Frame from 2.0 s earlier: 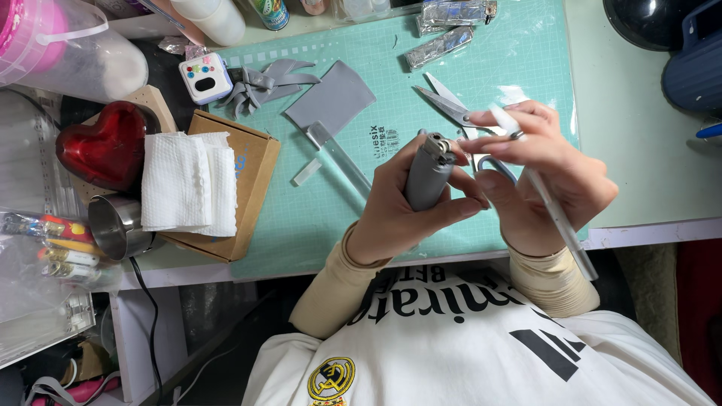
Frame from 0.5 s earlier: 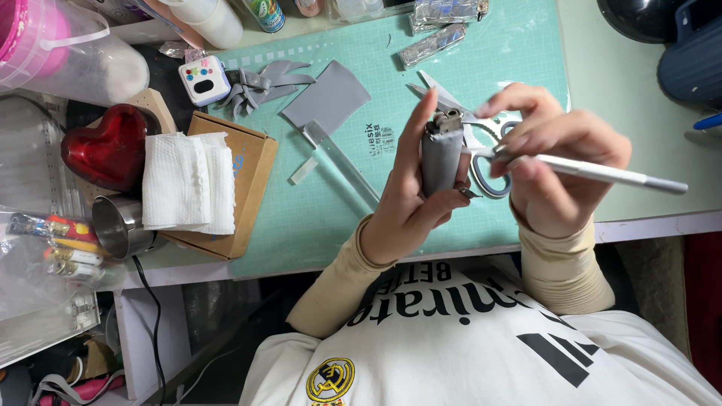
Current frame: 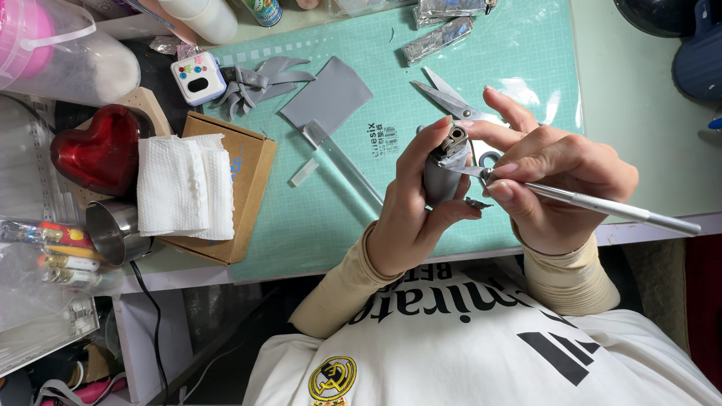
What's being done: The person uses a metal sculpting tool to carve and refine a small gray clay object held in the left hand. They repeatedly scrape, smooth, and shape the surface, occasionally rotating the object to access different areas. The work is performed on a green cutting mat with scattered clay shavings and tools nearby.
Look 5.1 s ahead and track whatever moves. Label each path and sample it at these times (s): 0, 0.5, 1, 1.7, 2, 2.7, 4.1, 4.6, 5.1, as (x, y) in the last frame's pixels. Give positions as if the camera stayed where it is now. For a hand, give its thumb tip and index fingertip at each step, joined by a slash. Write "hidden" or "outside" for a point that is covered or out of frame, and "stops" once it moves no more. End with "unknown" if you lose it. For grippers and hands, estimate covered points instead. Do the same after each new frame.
lighter wrapped in gray clay: (446, 167) (445, 169) (448, 179) (456, 203) (460, 208) (448, 217) (411, 201) (407, 194) (403, 181)
silver craft knife: (581, 201) (579, 203) (586, 200) (603, 209) (603, 216) (603, 219) (586, 223) (550, 230) (523, 217)
small gray clay scrap: (477, 204) (478, 204) (478, 223) (474, 258) (464, 259) (430, 255) (379, 178) (385, 138) (378, 140)
left hand: (484, 213)/(438, 132) (481, 213)/(439, 137) (483, 236)/(449, 148) (477, 270)/(473, 168) (462, 245)/(469, 159) (415, 254)/(471, 171) (362, 176)/(443, 160) (373, 146)/(427, 159) (363, 150)/(425, 162)
right hand: (499, 177)/(508, 171) (496, 176)/(507, 172) (496, 179)/(511, 178) (509, 206)/(519, 202) (525, 218)/(530, 207) (517, 222)/(527, 211) (517, 222)/(521, 212) (472, 226)/(485, 215) (447, 196)/(462, 193)

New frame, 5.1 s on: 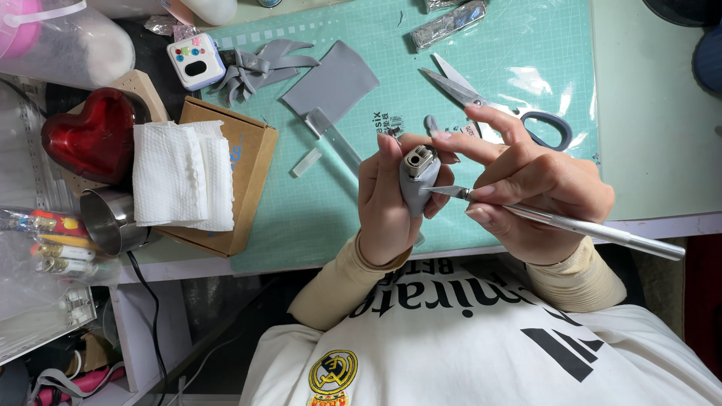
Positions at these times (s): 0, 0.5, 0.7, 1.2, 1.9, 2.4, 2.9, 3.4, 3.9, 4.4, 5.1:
lighter wrapped in gray clay: (419, 178) (420, 180) (419, 180) (430, 197) (433, 197) (434, 210) (437, 205) (435, 192) (434, 189) (432, 185) (427, 173)
silver craft knife: (557, 222) (553, 221) (552, 221) (569, 222) (569, 222) (562, 226) (567, 227) (574, 210) (599, 211) (523, 204) (511, 204)
small gray clay scrap: (394, 133) (392, 139) (389, 142) (404, 156) (378, 202) (379, 222) (387, 223) (385, 183) (385, 179) (389, 170) (403, 161)
left hand: (377, 143)/(443, 158) (379, 148)/(445, 164) (377, 154)/(441, 161) (388, 161)/(460, 189) (368, 215)/(464, 174) (373, 233)/(461, 205) (377, 237)/(468, 183) (376, 199)/(464, 192) (376, 193)/(472, 181) (381, 185)/(463, 159) (399, 170)/(455, 160)
right hand: (471, 197)/(487, 194) (467, 196)/(487, 195) (466, 196)/(485, 195) (469, 212)/(491, 211) (468, 207)/(497, 206) (466, 227)/(490, 214) (474, 214)/(495, 214) (489, 190)/(507, 193) (543, 169)/(528, 163) (454, 161)/(462, 163) (447, 154)/(459, 164)

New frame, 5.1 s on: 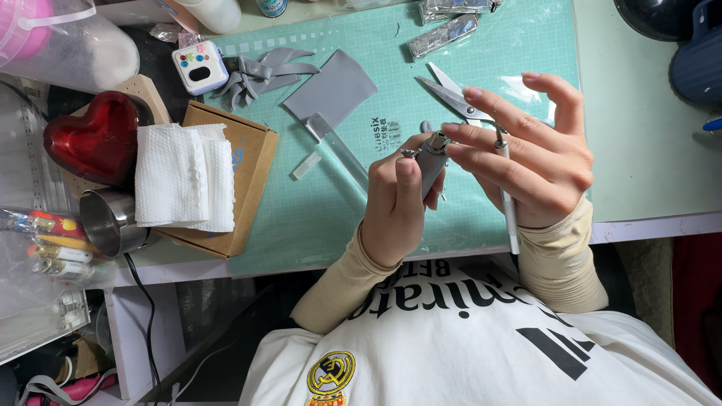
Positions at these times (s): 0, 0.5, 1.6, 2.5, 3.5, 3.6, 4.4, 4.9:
lighter wrapped in gray clay: (430, 164) (431, 155) (408, 153) (393, 165) (416, 184) (414, 180) (423, 175) (420, 171)
silver craft knife: (507, 189) (513, 186) (552, 166) (544, 167) (532, 176) (533, 175) (542, 170) (540, 170)
small gray clay scrap: (407, 153) (414, 150) (455, 156) (456, 149) (454, 141) stops
left hand: (406, 159)/(454, 153) (409, 155)/(453, 146) (475, 180)/(427, 115) (442, 157)/(418, 125) (448, 151)/(425, 138) (449, 152)/(425, 136) (452, 151)/(436, 126) (451, 146)/(432, 124)
right hand: (448, 145)/(459, 154) (452, 146)/(462, 155) (475, 164)/(501, 127) (456, 157)/(490, 127) (461, 144)/(485, 118) (463, 144)/(487, 116) (464, 142)/(494, 100) (464, 145)/(490, 109)

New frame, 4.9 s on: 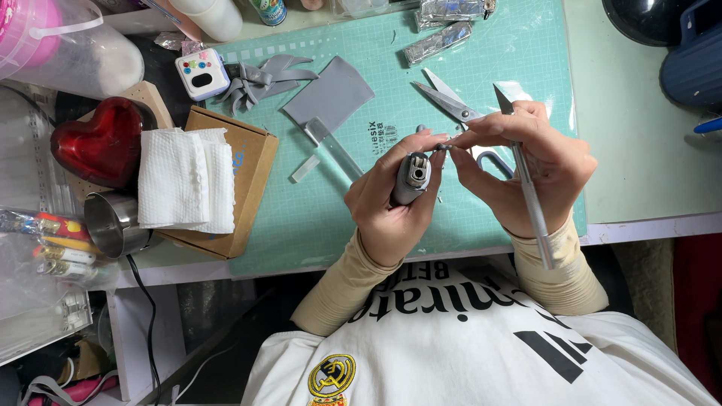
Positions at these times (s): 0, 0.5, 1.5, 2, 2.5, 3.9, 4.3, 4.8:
lighter wrapped in gray clay: (412, 178) (395, 169) (410, 156) (431, 171) stops
silver craft knife: (525, 177) (544, 161) (616, 156) (542, 176) (548, 168) (559, 169) (547, 172) (536, 194)
thin gray clay strip: hidden hidden hidden hidden hidden (468, 172) (455, 174) (451, 193)
left hand: (441, 154)/(422, 134) (424, 148)/(408, 126) (421, 171)/(422, 118) (473, 198)/(430, 136) (472, 193)/(430, 143) (462, 171)/(423, 144) (456, 163)/(422, 144) (438, 156)/(426, 145)
right hand: (454, 153)/(477, 120) (480, 132)/(503, 102) (591, 119)/(592, 68) (464, 164)/(497, 135) (470, 162)/(501, 122) (467, 185)/(516, 131) (458, 177)/(499, 131) (453, 204)/(492, 168)

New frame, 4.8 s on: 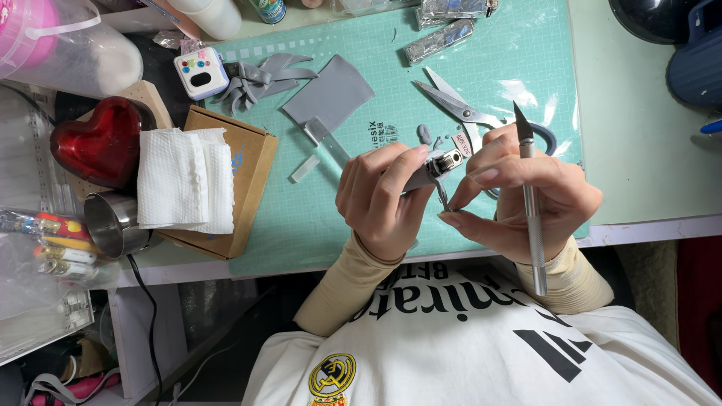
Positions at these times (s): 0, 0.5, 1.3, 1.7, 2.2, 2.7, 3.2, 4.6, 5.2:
lighter wrapped in gray clay: (429, 170) (401, 161) (361, 149) (369, 148) (417, 168) (414, 161) (422, 167) (429, 184) (431, 166)
silver craft knife: (529, 198) (606, 159) (447, 131) (651, 142) (570, 178) (569, 179) (544, 164) (562, 173) (572, 173)
thin gray clay strip: (443, 197) (500, 138) hidden hidden hidden hidden (432, 134) stops
left hand: (433, 159)/(420, 149) (440, 162)/(406, 124) (383, 153)/(383, 127) (360, 155)/(375, 112) (406, 170)/(438, 152) (427, 177)/(433, 153) (441, 180)/(429, 147) (426, 200)/(455, 180) (425, 186)/(437, 140)
right hand: (447, 208)/(485, 172) (512, 142)/(559, 104) (449, 134)/(448, 119) (596, 114)/(587, 107) (553, 181)/(536, 149) (510, 188)/(509, 166) (493, 155)/(496, 157) (514, 165)/(519, 164) (528, 166)/(531, 159)

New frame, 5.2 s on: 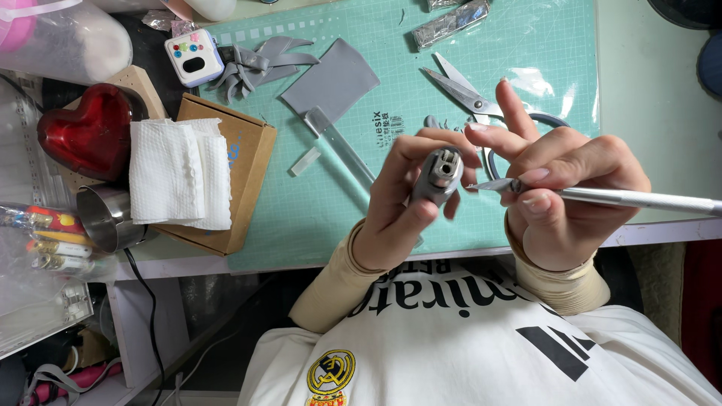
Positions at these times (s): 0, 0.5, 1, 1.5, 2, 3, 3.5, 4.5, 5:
lighter wrapped in gray clay: (437, 179) (445, 172) (445, 176) (449, 183) (450, 187) (455, 182) (445, 168) (448, 162) (444, 155)
silver craft knife: (596, 196) (591, 216) (590, 214) (596, 203) (600, 190) (603, 195) (580, 187) (566, 187) (577, 223)
left hand: (429, 203)/(444, 150) (438, 190)/(453, 153) (437, 196)/(455, 153) (432, 198)/(461, 161) (425, 203)/(471, 166) (435, 199)/(473, 157) (444, 188)/(464, 148) (449, 176)/(454, 137) (431, 170)/(452, 134)
right hand: (546, 187)/(549, 176) (513, 194)/(531, 187) (507, 194)/(526, 187) (522, 182)/(535, 179) (532, 177)/(548, 177) (541, 181)/(551, 177) (547, 140)/(558, 123) (472, 172)/(535, 145) (487, 201)/(545, 182)

